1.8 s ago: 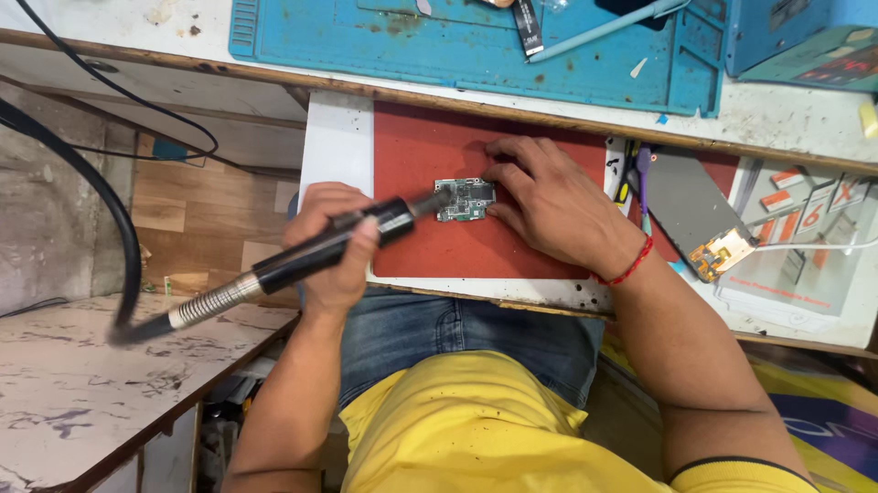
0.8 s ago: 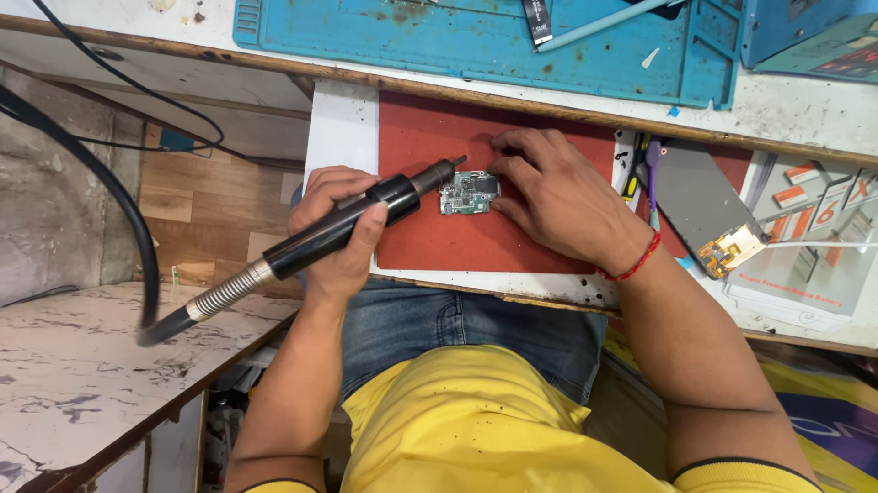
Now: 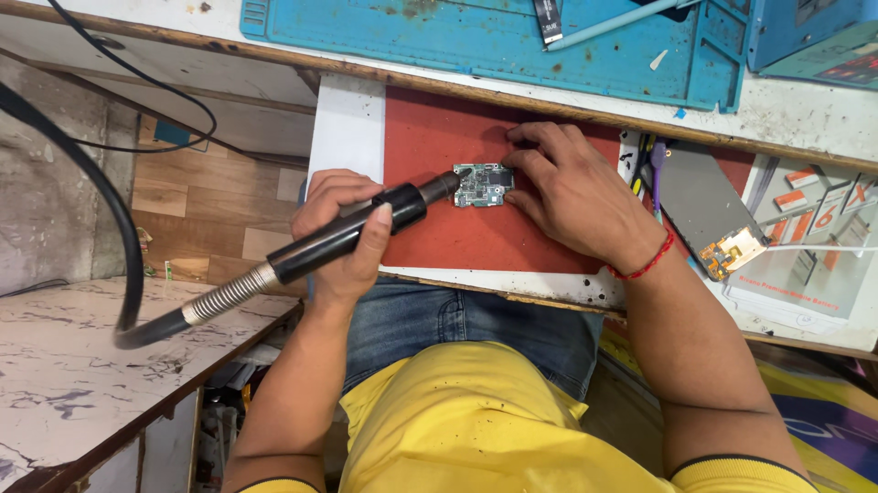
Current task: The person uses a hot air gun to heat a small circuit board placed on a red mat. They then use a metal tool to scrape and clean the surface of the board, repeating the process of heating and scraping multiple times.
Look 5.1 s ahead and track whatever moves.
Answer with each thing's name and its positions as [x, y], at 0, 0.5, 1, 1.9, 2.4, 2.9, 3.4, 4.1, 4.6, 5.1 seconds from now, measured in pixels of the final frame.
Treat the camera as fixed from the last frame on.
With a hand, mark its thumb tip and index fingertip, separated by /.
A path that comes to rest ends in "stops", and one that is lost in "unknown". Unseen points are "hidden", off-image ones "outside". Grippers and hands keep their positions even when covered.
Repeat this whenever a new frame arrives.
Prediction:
black hot air gun: [344, 236] [324, 234] [344, 226] [362, 233] [362, 235] [371, 237] [361, 229] [370, 242] [365, 232] [356, 229]
left hand: [390, 207]/[377, 196] [353, 202]/[352, 187] [387, 201]/[377, 190] [407, 214]/[398, 198] [410, 218]/[401, 204] [424, 224]/[408, 200] [412, 216]/[397, 193] [421, 226]/[408, 204] [413, 214]/[400, 200] [400, 206]/[388, 190]

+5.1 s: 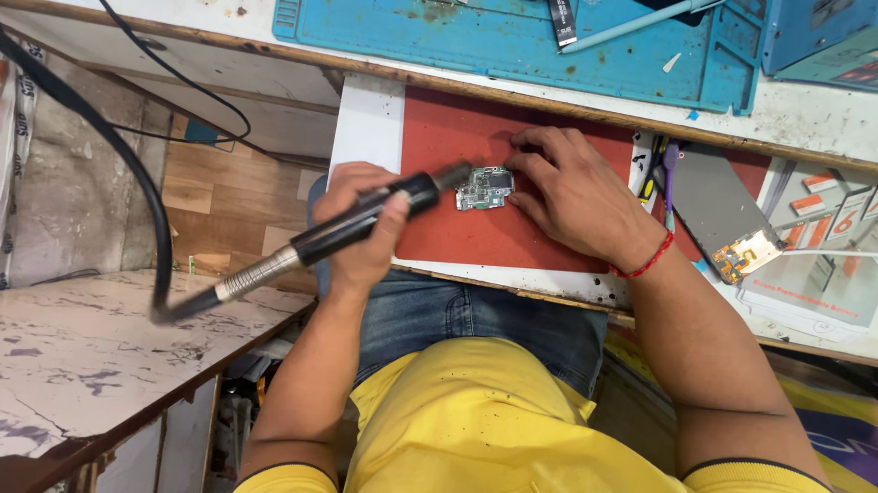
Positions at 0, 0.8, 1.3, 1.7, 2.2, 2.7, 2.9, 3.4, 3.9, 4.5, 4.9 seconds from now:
black hot air gun: [362, 222] [379, 216] [373, 242] [376, 241] [376, 240] [358, 229] [365, 233] [359, 233] [356, 229] [374, 234] [360, 223]
left hand: [404, 200]/[393, 186] [427, 203]/[410, 183] [418, 228]/[412, 217] [425, 229]/[414, 210] [419, 222]/[408, 206] [398, 206]/[389, 198] [408, 213]/[400, 204] [400, 205]/[387, 198] [398, 201]/[390, 193] [416, 212]/[407, 199] [394, 194]/[386, 182]

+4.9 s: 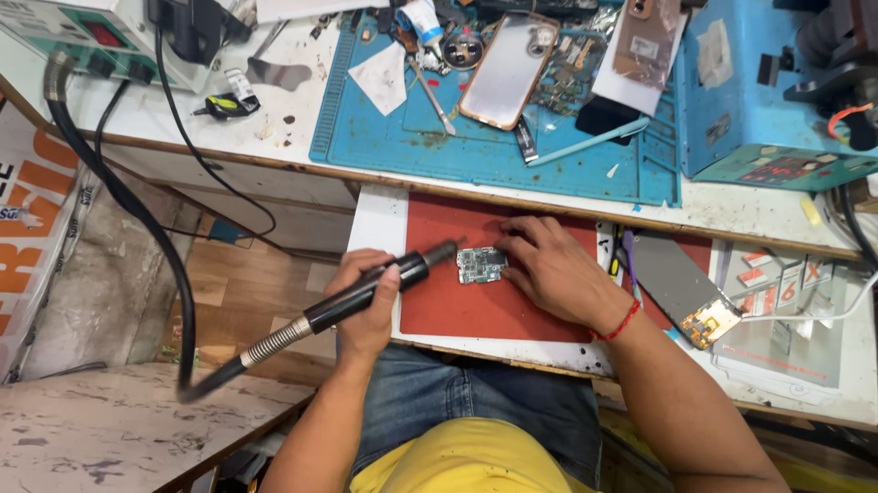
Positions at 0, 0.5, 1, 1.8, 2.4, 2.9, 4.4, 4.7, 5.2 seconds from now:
black hot air gun: [366, 294] [367, 293] [363, 295] [383, 310] [380, 297] [379, 298] [413, 314] [423, 295] hidden
small green circuit board: [481, 264] [477, 264] [473, 263] [476, 266] [476, 267] [476, 267] hidden [460, 268] [460, 268]
left hand: [394, 270]/[388, 260] [398, 273]/[390, 263] [396, 275]/[387, 266] [427, 299]/[418, 286] [422, 278]/[410, 266] [419, 281]/[407, 270] [448, 310]/[432, 280] [355, 309]/[382, 285] unknown
right hand: [506, 273]/[501, 244] [504, 276]/[497, 244] [505, 276]/[497, 246] [504, 277]/[496, 246] [503, 277]/[495, 246] [503, 277]/[495, 246] [468, 324]/[456, 258] [473, 301]/[463, 254] [473, 305]/[466, 279]

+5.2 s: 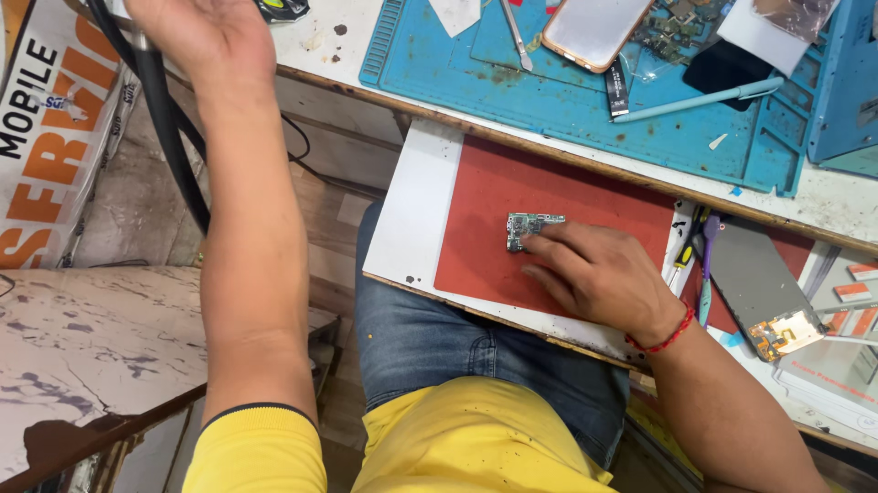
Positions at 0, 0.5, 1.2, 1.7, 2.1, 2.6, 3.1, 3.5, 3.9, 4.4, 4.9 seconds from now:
small green circuit board: [535, 233] [535, 233] [559, 239] [539, 242] [538, 230] [553, 223] [542, 232] [544, 225] [555, 210] [557, 220] [538, 244]
purple and teal toothbrush: [708, 267] [708, 267] [733, 278] [603, 274] [552, 256] [590, 237] [582, 249] [585, 243] [575, 237] [599, 224] [581, 266]
right hand: [531, 273]/[530, 244] [545, 272]/[544, 254] [700, 287]/[732, 275] [623, 290]/[620, 261] [579, 276]/[565, 232] [591, 283]/[565, 231] [590, 290]/[568, 230] [590, 284]/[567, 228] [592, 280]/[564, 227] [593, 279]/[571, 227] [591, 303]/[571, 245]

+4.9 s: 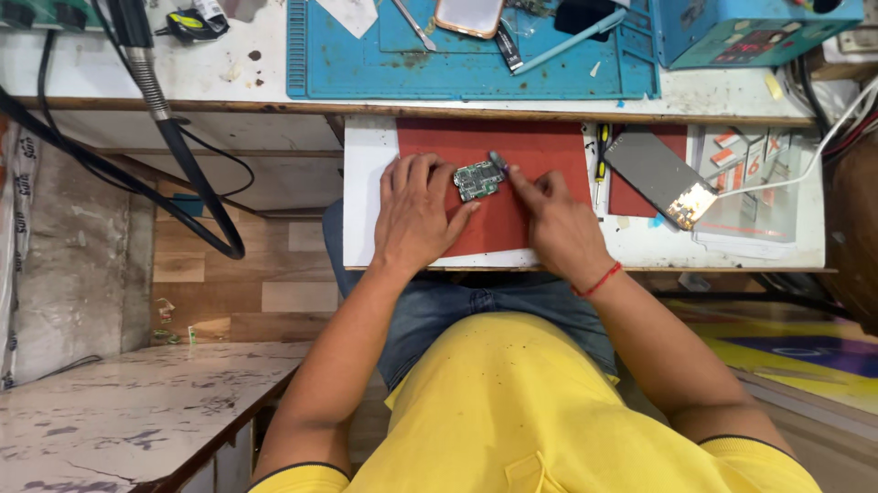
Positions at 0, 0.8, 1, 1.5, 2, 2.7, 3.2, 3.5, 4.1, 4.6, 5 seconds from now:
small green circuit board: [479, 179] [485, 174] [484, 167] [481, 165] [481, 162] [484, 183] [475, 169] [474, 167] [478, 167] [481, 163] [481, 172]
purple and teal toothbrush: [519, 182] [499, 212] [501, 202] [501, 200] [500, 199] [505, 212] [508, 177] [498, 200] [497, 178] [493, 191] [502, 207]
right hand: [537, 225]/[505, 183] [527, 213]/[491, 177] [532, 213]/[496, 177] [532, 210]/[496, 174] [531, 210]/[496, 168] [529, 218]/[495, 174] [528, 210]/[495, 175] [530, 211]/[494, 175] [524, 209]/[488, 173] [521, 217]/[480, 177] [532, 209]/[495, 173]

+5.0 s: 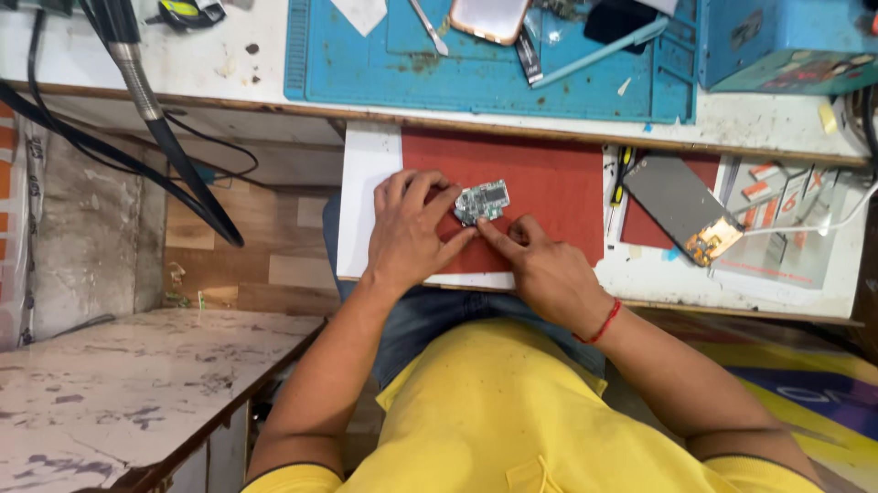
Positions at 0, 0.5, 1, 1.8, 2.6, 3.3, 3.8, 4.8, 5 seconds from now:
purple and teal toothbrush: [501, 238] [509, 224] [522, 209] [496, 238] [513, 202] [508, 221] [502, 240] [497, 233] [498, 233]

